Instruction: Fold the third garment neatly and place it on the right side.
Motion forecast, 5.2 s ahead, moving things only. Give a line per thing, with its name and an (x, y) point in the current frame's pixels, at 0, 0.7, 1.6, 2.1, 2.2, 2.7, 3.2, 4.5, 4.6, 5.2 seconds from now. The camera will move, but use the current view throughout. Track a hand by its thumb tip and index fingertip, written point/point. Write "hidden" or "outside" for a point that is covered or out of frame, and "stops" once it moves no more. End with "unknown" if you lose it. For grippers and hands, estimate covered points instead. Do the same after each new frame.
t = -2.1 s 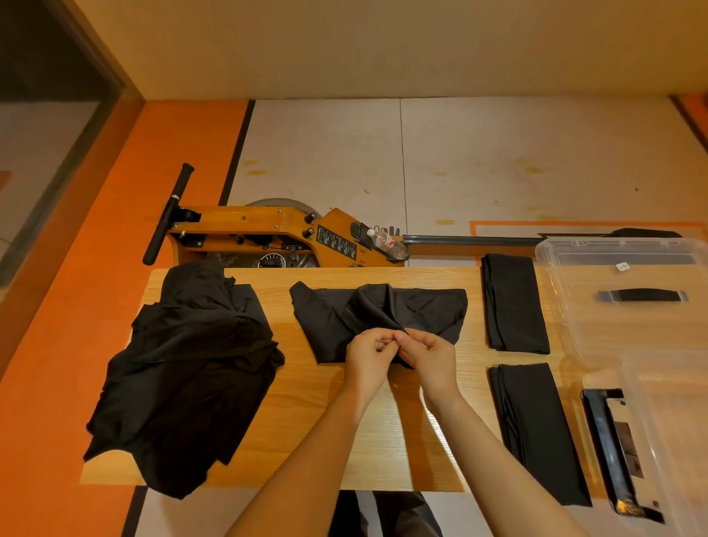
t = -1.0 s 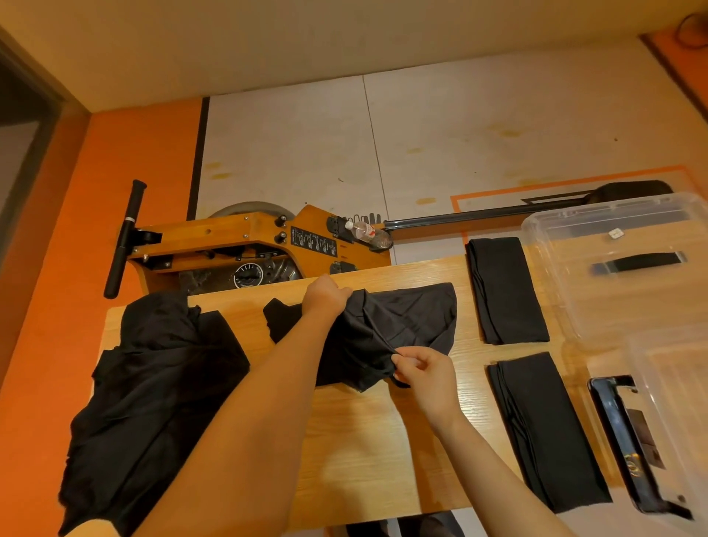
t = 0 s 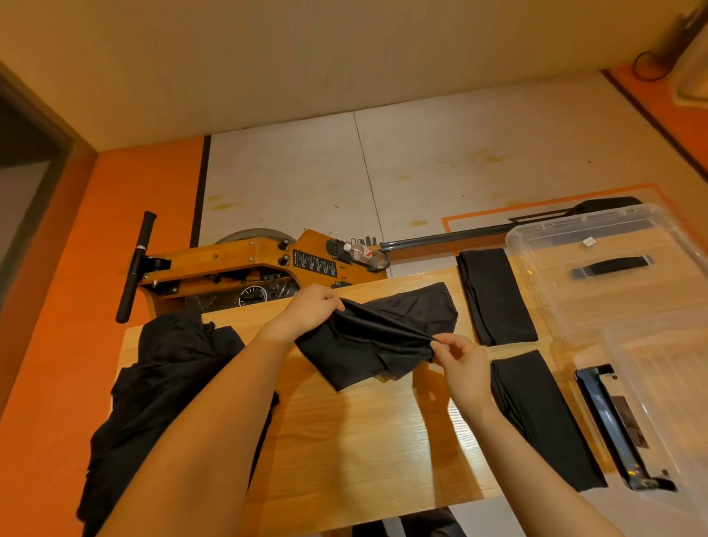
black fabric garment: (376, 335) (366, 283) (357, 294) (366, 375) (367, 381) (369, 406) (367, 414) (365, 410) stops
left hand: (333, 298)/(345, 310) (299, 239)/(302, 237) (295, 305)/(298, 310) (322, 452)/(323, 459) (322, 461)/(323, 460) (330, 485)/(328, 492) (316, 403)/(314, 392) (316, 332)/(319, 322) (317, 333)/(322, 321) (312, 325)/(320, 313)
right hand: (435, 343)/(429, 338) (446, 229)/(437, 228) (426, 281)/(417, 277) (438, 436)/(433, 436) (438, 448)/(435, 445) (446, 484)/(440, 485) (406, 418)/(411, 387) (344, 339)/(344, 317) (343, 336)/(344, 316) (346, 320)/(347, 319)

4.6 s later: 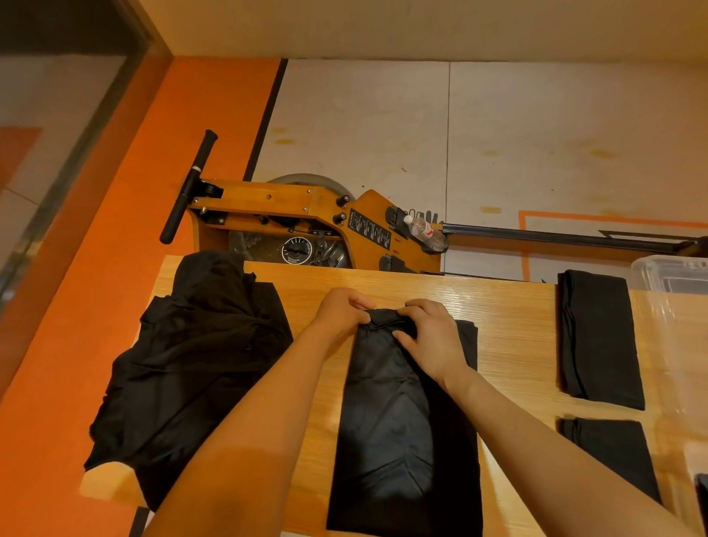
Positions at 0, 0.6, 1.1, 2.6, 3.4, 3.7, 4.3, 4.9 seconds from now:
black fabric garment: (405, 426) (405, 426) (404, 426) (404, 426) (404, 447) (404, 463) (401, 458) (405, 426)
left hand: (366, 320)/(374, 306) (362, 309)/(374, 297) (383, 337)/(383, 324) (384, 480)/(381, 429) outside/(351, 510) outside/(348, 529) (342, 478)/(346, 471) (345, 423)/(345, 432)
right hand: (395, 331)/(400, 307) (403, 313)/(403, 311) (412, 359)/(418, 340) (401, 489)/(419, 444) outside/(457, 530) outside (469, 523)/(462, 512) (456, 442)/(461, 422)

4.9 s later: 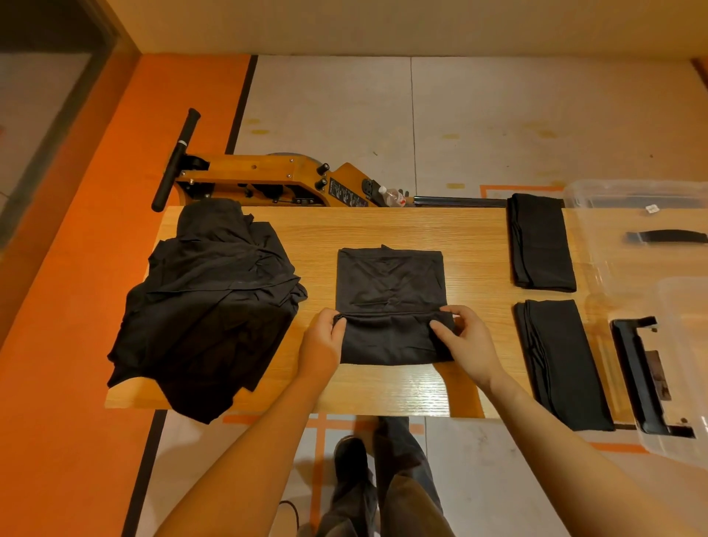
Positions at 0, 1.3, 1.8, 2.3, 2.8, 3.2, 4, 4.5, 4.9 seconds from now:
black fabric garment: (393, 308) (391, 300) (394, 304) (394, 305) (395, 304) (395, 304) (395, 307) (397, 309) (396, 334)
left hand: (343, 318)/(344, 325) (343, 304)/(333, 299) (343, 313)/(337, 301) (353, 322)/(345, 308) (376, 346)/(362, 308) (355, 286)/(344, 269) (348, 253)/(345, 252) (348, 270)/(348, 258) (343, 329)/(347, 323)
right hand: (434, 322)/(438, 310) (437, 301)/(441, 299) (444, 307)/(444, 303) (439, 319)/(452, 301) (402, 338)/(421, 310) (440, 282)/(455, 273) (441, 260)/(443, 260) (447, 274)/(454, 259) (454, 336)/(451, 330)

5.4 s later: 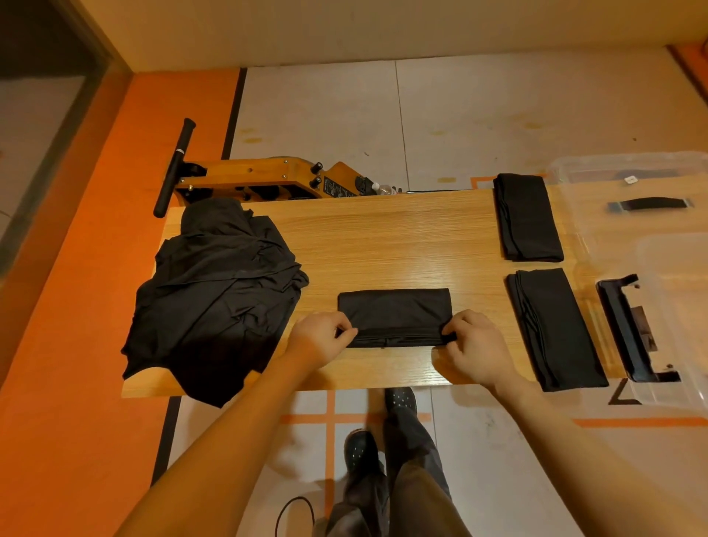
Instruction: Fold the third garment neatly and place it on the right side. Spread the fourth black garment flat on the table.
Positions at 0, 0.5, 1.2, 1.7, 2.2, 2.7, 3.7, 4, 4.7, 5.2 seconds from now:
black fabric garment: (395, 318) (396, 317) (396, 317) (396, 323) (397, 329) (406, 318) (525, 215) (524, 226) (519, 230) (519, 230)
left hand: (354, 327)/(352, 330) (385, 315)/(380, 285) (368, 318)/(359, 291) (360, 314)/(352, 294) (347, 318)/(339, 312) (366, 319)/(362, 301) (517, 164)/(543, 153) (526, 169)/(552, 164) (519, 178)/(537, 159) (403, 166)/(402, 135)
right hand: (449, 343)/(445, 336) (408, 316)/(418, 292) (426, 314)/(435, 289) (434, 320)/(437, 300) (445, 318)/(455, 307) (451, 326)/(444, 305) (538, 239)/(562, 231) (532, 243)/(560, 241) (526, 229)/(552, 214) (429, 198)/(440, 175)

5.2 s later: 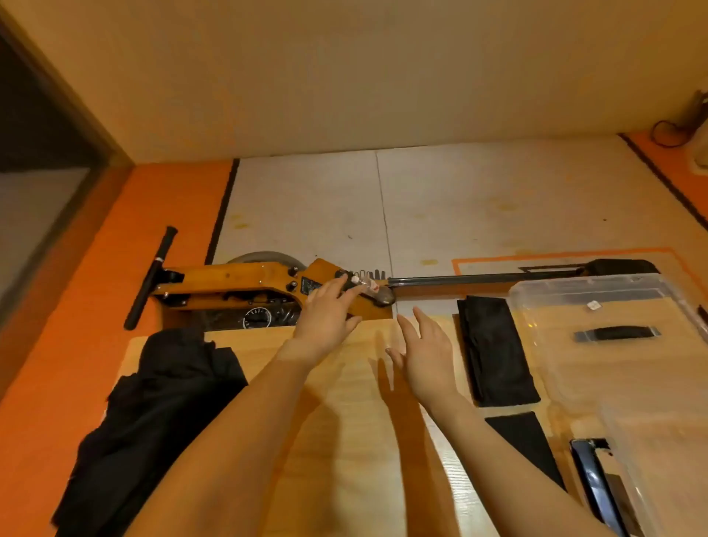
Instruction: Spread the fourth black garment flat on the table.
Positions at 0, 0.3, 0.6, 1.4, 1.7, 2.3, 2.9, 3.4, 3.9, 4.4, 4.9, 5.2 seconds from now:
black fabric garment: (138, 432) (138, 432) (138, 432) (138, 432) (138, 432) (141, 465) (87, 488) (90, 491) (99, 481) (122, 472) (122, 465) (126, 459)
left hand: (361, 313)/(360, 281) (236, 383)/(224, 350) (139, 458)/(120, 427) (126, 491)/(122, 465) (127, 456)/(120, 432) (108, 443)/(104, 432) (84, 446)/(75, 444) (51, 467)/(52, 459) (58, 454)/(65, 465) (75, 452)/(83, 455) (73, 447)/(79, 445) (70, 445)/(76, 443)
right hand: (388, 346)/(400, 318) (280, 388)/(284, 352) (204, 437)/(208, 395) (197, 459)/(210, 424) (216, 450)/(228, 418) (214, 446)/(221, 412) (124, 458)/(140, 398) (149, 432)/(146, 429) (157, 422)/(159, 406) (196, 435)/(195, 429) (180, 421)/(185, 397) (196, 401)/(194, 395)

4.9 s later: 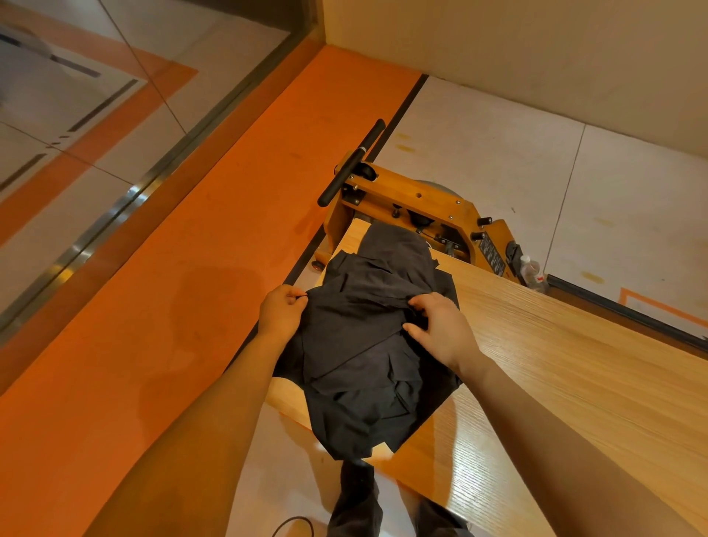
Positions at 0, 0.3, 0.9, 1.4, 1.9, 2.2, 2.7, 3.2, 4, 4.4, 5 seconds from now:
black fabric garment: (354, 338) (358, 334) (355, 334) (357, 327) (361, 329) (373, 333) (397, 346) (395, 346) (375, 343) (372, 343) (378, 342)
left hand: (303, 296)/(303, 295) (301, 293)/(301, 293) (301, 286)/(300, 287) (297, 275)/(300, 275) (295, 275)/(294, 273) (359, 272)/(350, 270) (414, 309)/(405, 290) (408, 309)/(402, 295) (351, 295)/(342, 285) (346, 301)/(338, 290) (347, 299)/(345, 291)
right hand: (406, 325)/(410, 303) (423, 314)/(419, 306) (418, 297)/(431, 313) (424, 298)/(431, 304) (435, 301)/(440, 300) (425, 299)/(434, 294) (418, 308)/(424, 299) (416, 323)/(420, 312) (416, 320)/(421, 327) (416, 325)/(418, 323) (435, 319)/(435, 308)

